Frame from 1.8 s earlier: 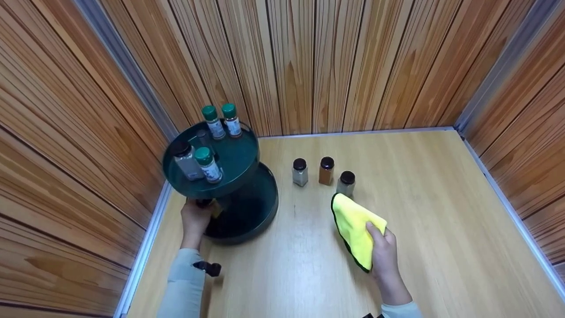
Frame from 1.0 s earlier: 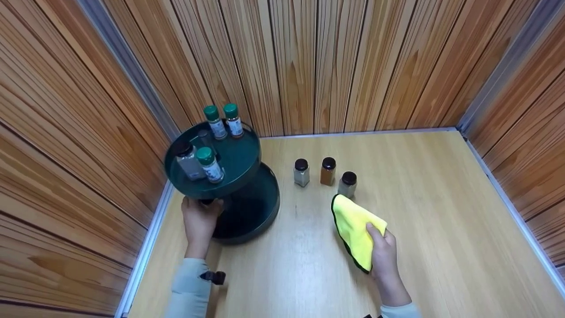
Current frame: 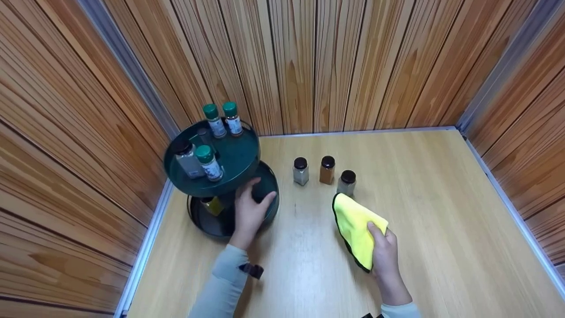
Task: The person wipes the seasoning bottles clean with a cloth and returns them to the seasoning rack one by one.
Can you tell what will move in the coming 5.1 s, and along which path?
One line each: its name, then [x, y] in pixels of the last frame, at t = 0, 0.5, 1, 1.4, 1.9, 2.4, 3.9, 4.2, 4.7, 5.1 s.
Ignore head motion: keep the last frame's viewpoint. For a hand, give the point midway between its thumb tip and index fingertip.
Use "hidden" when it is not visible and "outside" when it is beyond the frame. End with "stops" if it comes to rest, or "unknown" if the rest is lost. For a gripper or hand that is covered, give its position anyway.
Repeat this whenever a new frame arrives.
yellow cloth with black trim: [358, 227] [356, 227] [354, 226] [355, 226] [356, 226] [359, 225] [357, 225] [357, 227] [350, 225] [331, 222]
black-capped bottle of pale seasoning: [301, 171] [301, 171] [301, 171] [301, 169] [300, 168] [304, 172] [325, 229] stops
left hand: [271, 185] [290, 174] [301, 167] [305, 168] [307, 171] [309, 175] [330, 229] stops
right hand: [370, 223] [369, 222] [368, 222] [369, 222] [370, 222] [372, 222] [370, 221] [369, 221] [361, 221] [334, 222]

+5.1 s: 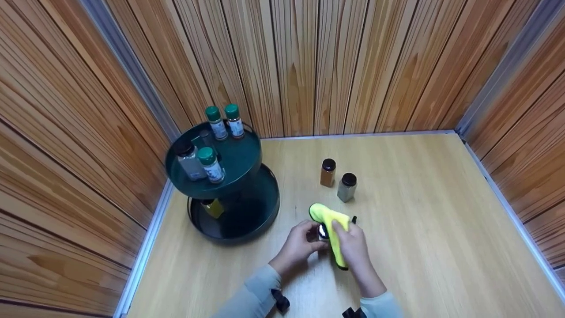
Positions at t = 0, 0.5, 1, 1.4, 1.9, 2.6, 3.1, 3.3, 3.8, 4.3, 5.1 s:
yellow cloth with black trim: [332, 224] [327, 231] [324, 225] [325, 231] [325, 227] [329, 231] [328, 223] [326, 230] [344, 237] [346, 234] [347, 233]
right hand: [335, 224] [324, 249] [327, 227] [328, 246] [331, 228] [336, 236] [325, 232] [332, 238] [355, 232] [357, 229] [360, 227]

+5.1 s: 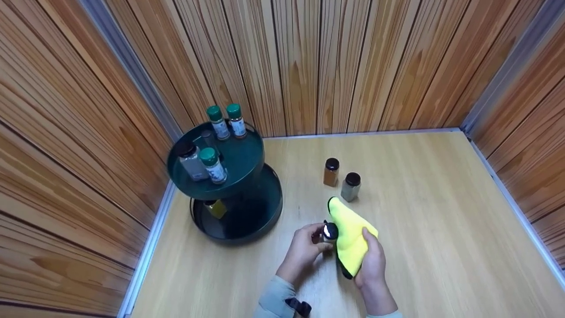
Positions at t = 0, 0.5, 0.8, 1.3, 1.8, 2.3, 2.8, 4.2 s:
yellow cloth with black trim: [351, 233] [352, 235] [356, 234] [363, 235] [360, 233] [347, 230] [348, 227] [352, 231]
right hand: [364, 228] [362, 228] [368, 227] [376, 229] [373, 226] [358, 227] [360, 223] [364, 224]

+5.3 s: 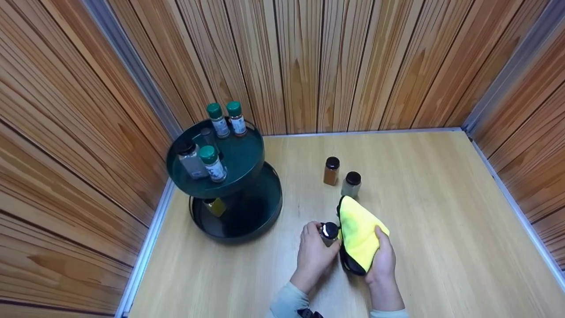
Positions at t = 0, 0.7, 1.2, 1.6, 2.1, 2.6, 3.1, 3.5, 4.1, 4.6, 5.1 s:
yellow cloth with black trim: [360, 233] [348, 226] [351, 226] [345, 232] [348, 230] [351, 231] [364, 233] [366, 233] [362, 230] [355, 225] [345, 233]
right hand: [375, 224] [361, 221] [362, 220] [355, 226] [359, 226] [365, 223] [379, 225] [382, 225] [378, 223] [369, 219] [355, 226]

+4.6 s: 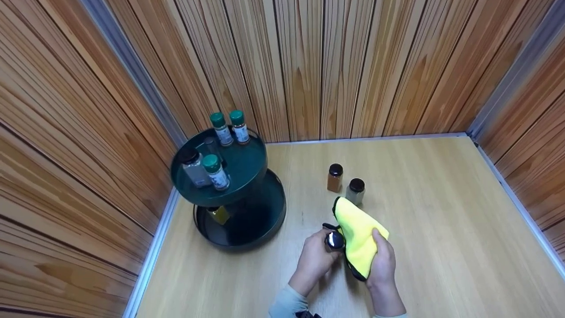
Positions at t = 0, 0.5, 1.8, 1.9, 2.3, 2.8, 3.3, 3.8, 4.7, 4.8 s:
yellow cloth with black trim: [359, 233] [349, 241] [352, 238] [351, 241] [352, 239] [351, 242] [356, 243] [359, 241] [353, 243] [351, 242]
left hand: [340, 245] [341, 245] [341, 246] [341, 246] [341, 244] [342, 245] [341, 245] [341, 242] [337, 235] [336, 234]
right hand: [373, 226] [360, 234] [364, 233] [362, 236] [363, 232] [362, 236] [367, 237] [371, 238] [366, 231] [364, 232]

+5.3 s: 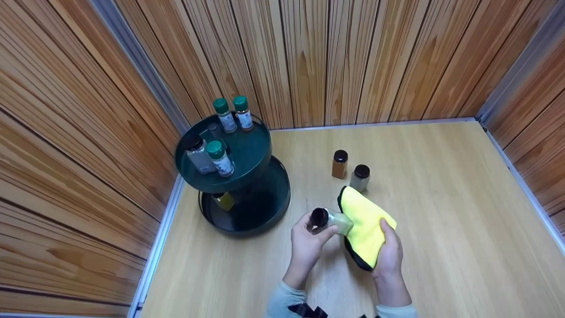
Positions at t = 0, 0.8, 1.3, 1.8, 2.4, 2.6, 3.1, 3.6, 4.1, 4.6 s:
yellow cloth with black trim: [365, 225] [357, 233] [357, 231] [358, 234] [364, 231] [369, 230] [373, 229] [378, 229] [381, 229] [385, 229]
black-capped bottle of pale seasoning: [331, 221] [331, 214] [337, 221] [329, 217] [305, 217] [295, 214] [266, 210] [248, 209] [241, 209] [239, 210]
left hand: [337, 221] [335, 214] [340, 220] [336, 218] [312, 216] [302, 213] [271, 207] [254, 206] [248, 207] [246, 205]
right hand: [381, 217] [375, 221] [372, 219] [377, 223] [380, 224] [385, 224] [390, 223] [395, 223] [398, 224] [402, 224]

